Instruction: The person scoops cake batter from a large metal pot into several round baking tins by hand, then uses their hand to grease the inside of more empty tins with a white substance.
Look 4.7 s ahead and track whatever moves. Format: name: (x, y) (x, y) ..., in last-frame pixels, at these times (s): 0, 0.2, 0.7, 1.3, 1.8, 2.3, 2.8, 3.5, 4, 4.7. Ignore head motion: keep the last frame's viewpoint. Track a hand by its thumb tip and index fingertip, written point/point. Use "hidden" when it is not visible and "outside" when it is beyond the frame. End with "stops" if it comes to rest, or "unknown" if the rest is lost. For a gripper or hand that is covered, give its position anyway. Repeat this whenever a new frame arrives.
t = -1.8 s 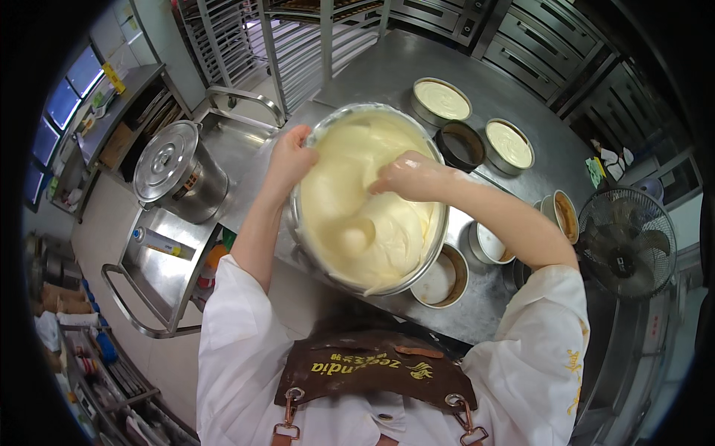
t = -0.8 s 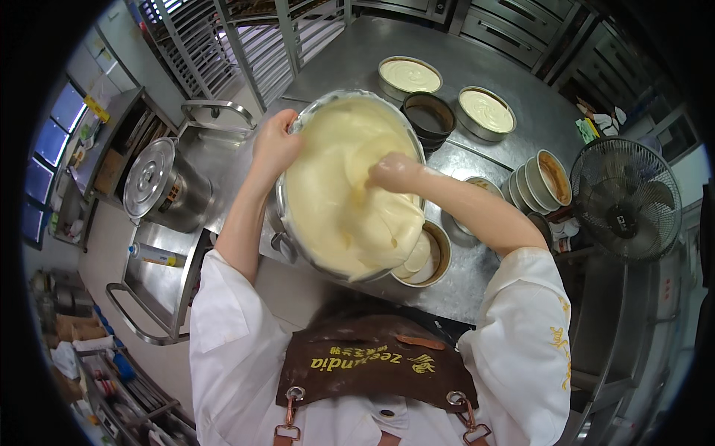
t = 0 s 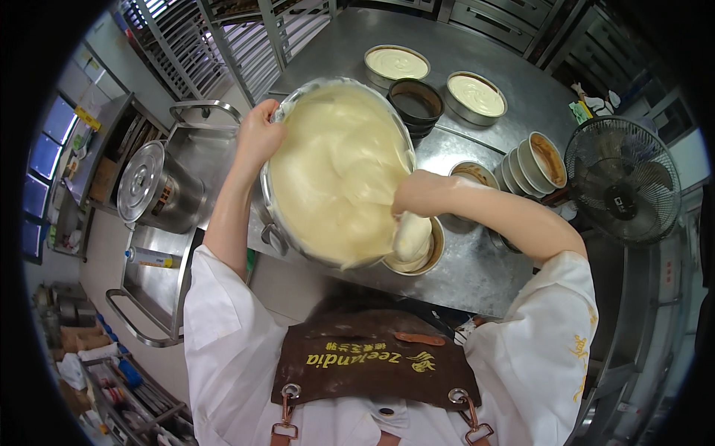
large metal batter pot: (337, 175) (338, 175) (337, 171) (327, 166) (295, 157) (272, 171) stops
plastic dough scraper: (400, 229) (380, 200) (347, 188) (297, 172) stops
left hand: (278, 128)/(280, 123) (280, 125)/(281, 121) (278, 126)/(279, 121) (259, 129)/(258, 121) (216, 153)/(213, 145) (205, 212)/(199, 207) (200, 263)/(212, 266) (353, 268)/(355, 270) (379, 251)/(373, 253) (377, 246)/(370, 249)
right hand: (410, 206)/(395, 215) (407, 181)/(387, 188) (372, 174)/(352, 170) (399, 146)/(407, 146) (348, 216)/(337, 226) (411, 246)/(399, 238) (413, 245)/(409, 239) (412, 254)/(410, 250) (413, 239)/(413, 234) (434, 232)/(434, 227)

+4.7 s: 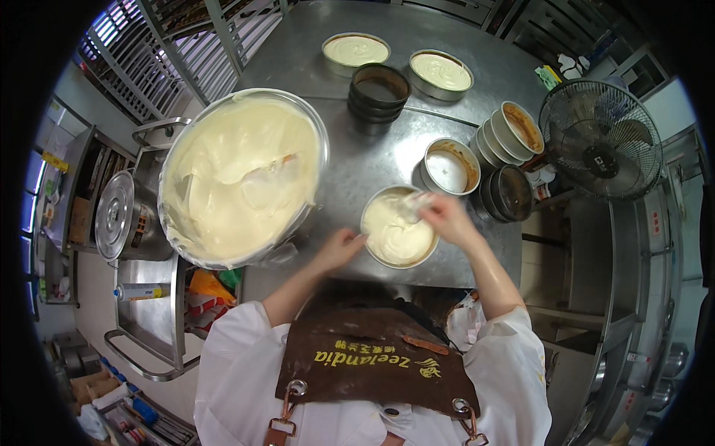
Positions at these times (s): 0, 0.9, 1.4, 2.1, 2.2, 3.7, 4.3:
large metal batter pot: (245, 180) (245, 180) (245, 180) (245, 180) (245, 180) (238, 176) (278, 174)
plastic dough scraper: (269, 182) (269, 182) (269, 182) hidden hidden (224, 156) (317, 174)
round silver baking tin: (399, 227) (395, 223) (450, 113) (444, 83) stops
left hand: (362, 239)/(356, 243) (363, 237)/(365, 238) (419, 131)/(419, 129) (433, 100)/(429, 108) (436, 104)/(428, 110) (188, 222)/(183, 211) (204, 174)/(197, 171)
right hand: (418, 216)/(418, 210) (453, 192)/(444, 192) (531, 169)/(527, 169) (540, 185)/(539, 188) (541, 185)/(539, 187) (228, 161)/(223, 164) (325, 159)/(312, 168)

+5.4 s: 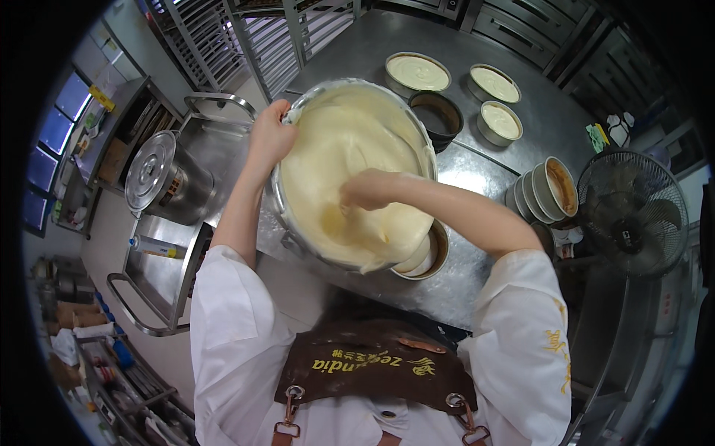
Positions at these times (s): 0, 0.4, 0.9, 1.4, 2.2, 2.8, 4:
large metal batter pot: (353, 176) (353, 177) (357, 178) (359, 175) (355, 171) (349, 168) (301, 167)
plastic dough scraper: (346, 212) (377, 191) (403, 226) (363, 206) (381, 209) (325, 181) (325, 181)
left hand: (290, 126)/(290, 119) (293, 124)/(292, 119) (298, 121)/(298, 114) (302, 115)/(302, 109) (296, 118)/(297, 109) (285, 123)/(288, 114) (227, 194)/(222, 188)
right hand: (362, 200)/(348, 210) (396, 176)/(380, 176) (417, 203)/(402, 208) (390, 187)/(370, 195) (408, 191)/(389, 192) (417, 139)/(424, 133) (409, 239)/(405, 235)

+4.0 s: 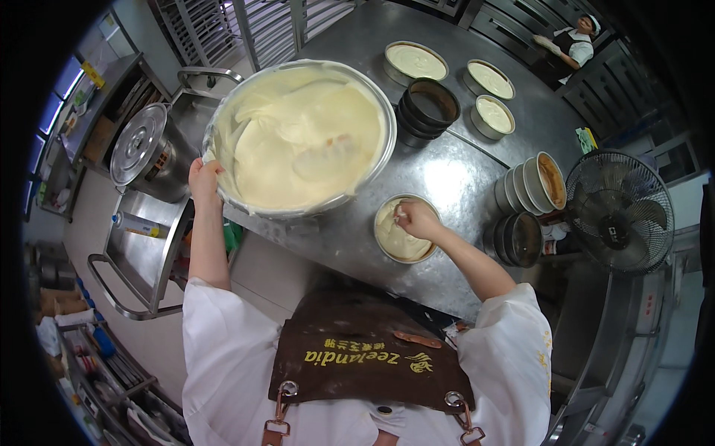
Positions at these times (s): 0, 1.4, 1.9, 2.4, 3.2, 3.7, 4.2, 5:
round silver baking tin: (407, 229) (411, 227) (417, 227) (435, 216) (484, 122) (509, 104) stops
stained round silver baking tin: (547, 182) (547, 182) (547, 182) (547, 182) (547, 182) (550, 184) (520, 173) (465, 223)
stained round silver baking tin: (535, 185) (535, 185) (535, 185) (535, 185) (535, 185) (535, 185) (505, 184) hidden
stained round silver baking tin: (524, 188) (524, 188) (524, 188) (524, 188) (524, 188) (524, 188) (497, 192) hidden
stained round silver baking tin: (513, 192) (513, 192) (513, 192) (513, 192) (513, 192) (513, 192) (489, 199) hidden
left hand: (219, 165)/(215, 159) (383, 230)/(379, 233) (377, 235)/(372, 241) (399, 221)/(399, 222) (465, 129)/(459, 129) (522, 162)/(512, 167) (485, 167)/(487, 171) (435, 186)/(438, 184)
right hand: (402, 221)/(398, 218) (443, 220)/(440, 209) (440, 223)/(438, 218) (494, 211)/(494, 219) (551, 284)/(550, 280) (554, 296)/(553, 292) (555, 304)/(553, 300) (516, 167)/(515, 170)

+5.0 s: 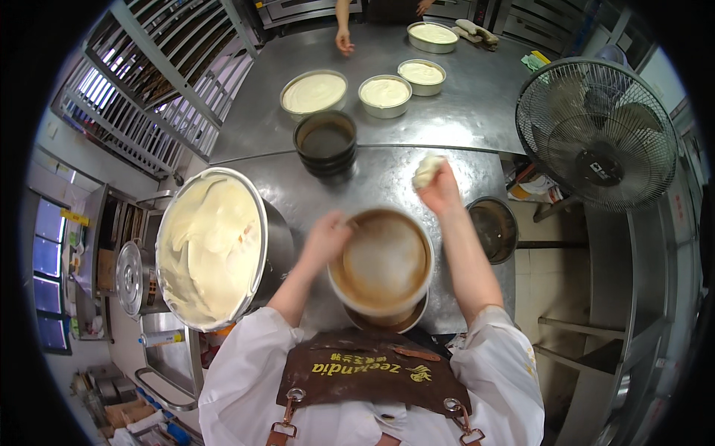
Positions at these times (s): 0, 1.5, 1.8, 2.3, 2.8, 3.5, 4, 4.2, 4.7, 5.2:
plastic dough scraper: (239, 243) (239, 243) (239, 243) (239, 243) (239, 243) (239, 243) (239, 243) (239, 243) (249, 243) (187, 239)
stained round silver baking tin: (381, 262) (399, 171) (399, 171) (458, 168) stops
stained round silver baking tin: hidden (389, 298) (389, 229) (392, 174) stops
stained round silver baking tin: hidden hidden (391, 291) (391, 291) (392, 293) (340, 213) (341, 228) stops
stained round silver baking tin: hidden hidden hidden hidden hidden (395, 293) (399, 286) (364, 297) stops
left hand: (351, 229)/(355, 224) (377, 262)/(387, 258) (365, 201)/(354, 197) (435, 160)/(430, 153) (382, 260)/(384, 254) (318, 229)/(315, 231) (374, 295)/(371, 285) (350, 300)/(346, 291) (202, 309)/(208, 311) (178, 283)/(174, 274)
right hand: (435, 158)/(433, 163) (395, 173)/(387, 173) (517, 148)/(508, 141) (555, 203)/(547, 197) (451, 185)/(440, 184) (511, 208)/(502, 206) (461, 194)/(448, 193) (410, 180)/(395, 177) (252, 242)/(248, 235) (197, 226)/(191, 229)

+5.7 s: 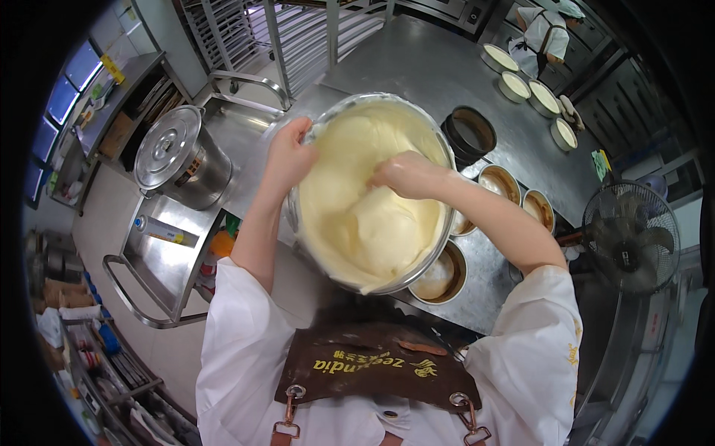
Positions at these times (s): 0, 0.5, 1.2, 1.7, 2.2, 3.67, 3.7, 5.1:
large metal batter pot: (372, 194) (397, 203) (397, 200) (397, 197) (396, 193) (373, 178) (367, 177) (324, 164)
plastic dough scraper: (371, 186) (423, 249) (446, 253) (421, 260) (415, 216) (380, 221) stops
left hand: (315, 150)/(313, 141) (357, 142)/(354, 134) (367, 135)/(366, 129) (368, 131)/(369, 122) (366, 128)/(367, 117) (322, 124)/(329, 110) (314, 125)/(320, 111) (327, 284)/(331, 288)
right hand: (388, 189)/(370, 196) (438, 235)/(421, 239) (458, 232)/(441, 238) (436, 242)/(419, 248) (452, 210)/(430, 209) (449, 197)/(451, 198) (447, 202)/(447, 203) (436, 280)/(432, 272)

